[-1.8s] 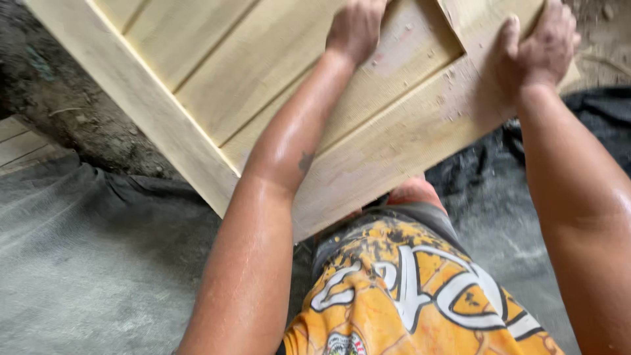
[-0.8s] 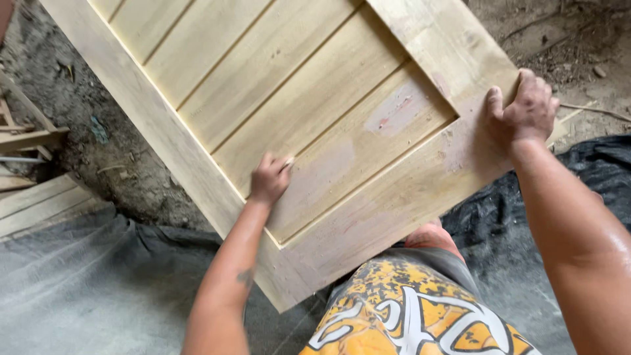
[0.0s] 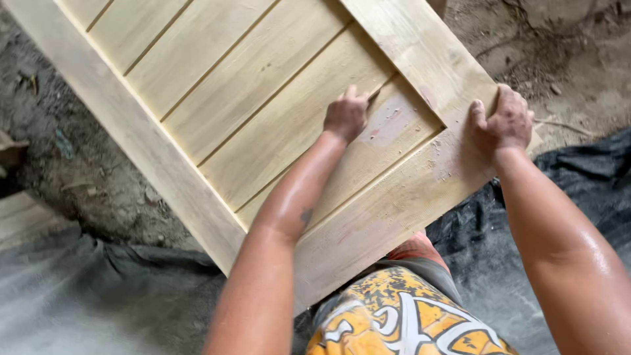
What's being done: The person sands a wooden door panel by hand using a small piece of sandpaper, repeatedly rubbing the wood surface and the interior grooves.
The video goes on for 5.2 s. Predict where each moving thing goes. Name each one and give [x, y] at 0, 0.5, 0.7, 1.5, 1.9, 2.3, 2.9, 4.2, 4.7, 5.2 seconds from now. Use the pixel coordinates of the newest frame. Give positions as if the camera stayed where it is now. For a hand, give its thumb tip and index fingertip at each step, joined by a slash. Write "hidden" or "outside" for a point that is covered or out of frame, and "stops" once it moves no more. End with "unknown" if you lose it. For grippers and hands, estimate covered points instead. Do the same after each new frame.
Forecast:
small folded sandpaper piece: [373, 95] [269, 179] [313, 143] [304, 152] [394, 72] [396, 68] [269, 180] [309, 150] [390, 76] [261, 182]
left hand: [369, 97]/[366, 100] [265, 187]/[266, 182] [307, 150]/[305, 151] [298, 160]/[301, 155] [382, 88]/[382, 87] [393, 76]/[388, 76] [274, 184]/[271, 180] [308, 151]/[301, 153] [383, 85]/[380, 84] [262, 184]/[258, 184]

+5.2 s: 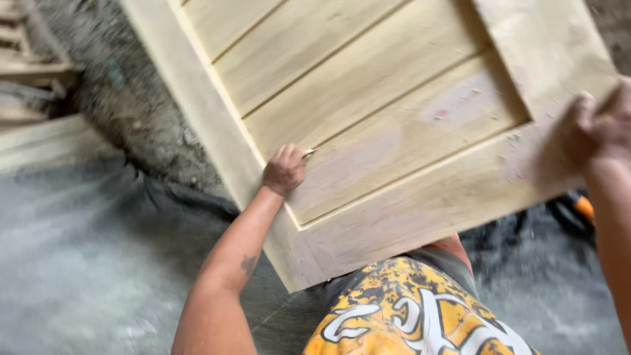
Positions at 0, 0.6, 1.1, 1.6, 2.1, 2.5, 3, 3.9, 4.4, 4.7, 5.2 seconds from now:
small folded sandpaper piece: [308, 154] [350, 132] [390, 111] [363, 129] [466, 73] [381, 120] [488, 60] [479, 63] [314, 164] [454, 81] [340, 146]
left hand: [308, 156]/[304, 155] [444, 79]/[448, 76] [384, 114]/[385, 109] [361, 131]/[359, 130] [456, 81]/[453, 79] [377, 125]/[376, 123] [472, 70]/[470, 70] [462, 67]/[462, 72] [317, 163]/[315, 161] [443, 88]/[441, 87] [337, 148]/[339, 144]

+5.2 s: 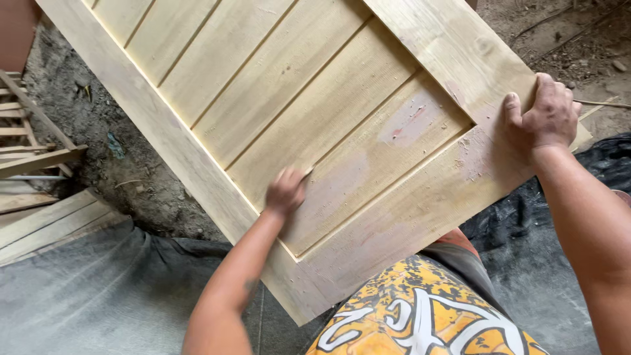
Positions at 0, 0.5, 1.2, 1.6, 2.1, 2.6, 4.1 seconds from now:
small folded sandpaper piece: [308, 173] [422, 71] [348, 138] [381, 107] [359, 133] [327, 153] [423, 73]
left hand: [306, 175]/[307, 171] [411, 81]/[410, 78] [346, 143]/[342, 143] [378, 112]/[374, 113] [351, 142]/[351, 141] [321, 163]/[321, 160] [408, 85]/[414, 78]
right hand: [512, 96]/[537, 88] [515, 101]/[550, 79] [518, 99]/[547, 84] [511, 98]/[541, 78] [512, 98]/[544, 77] [514, 92]/[544, 73] [513, 96]/[548, 71]

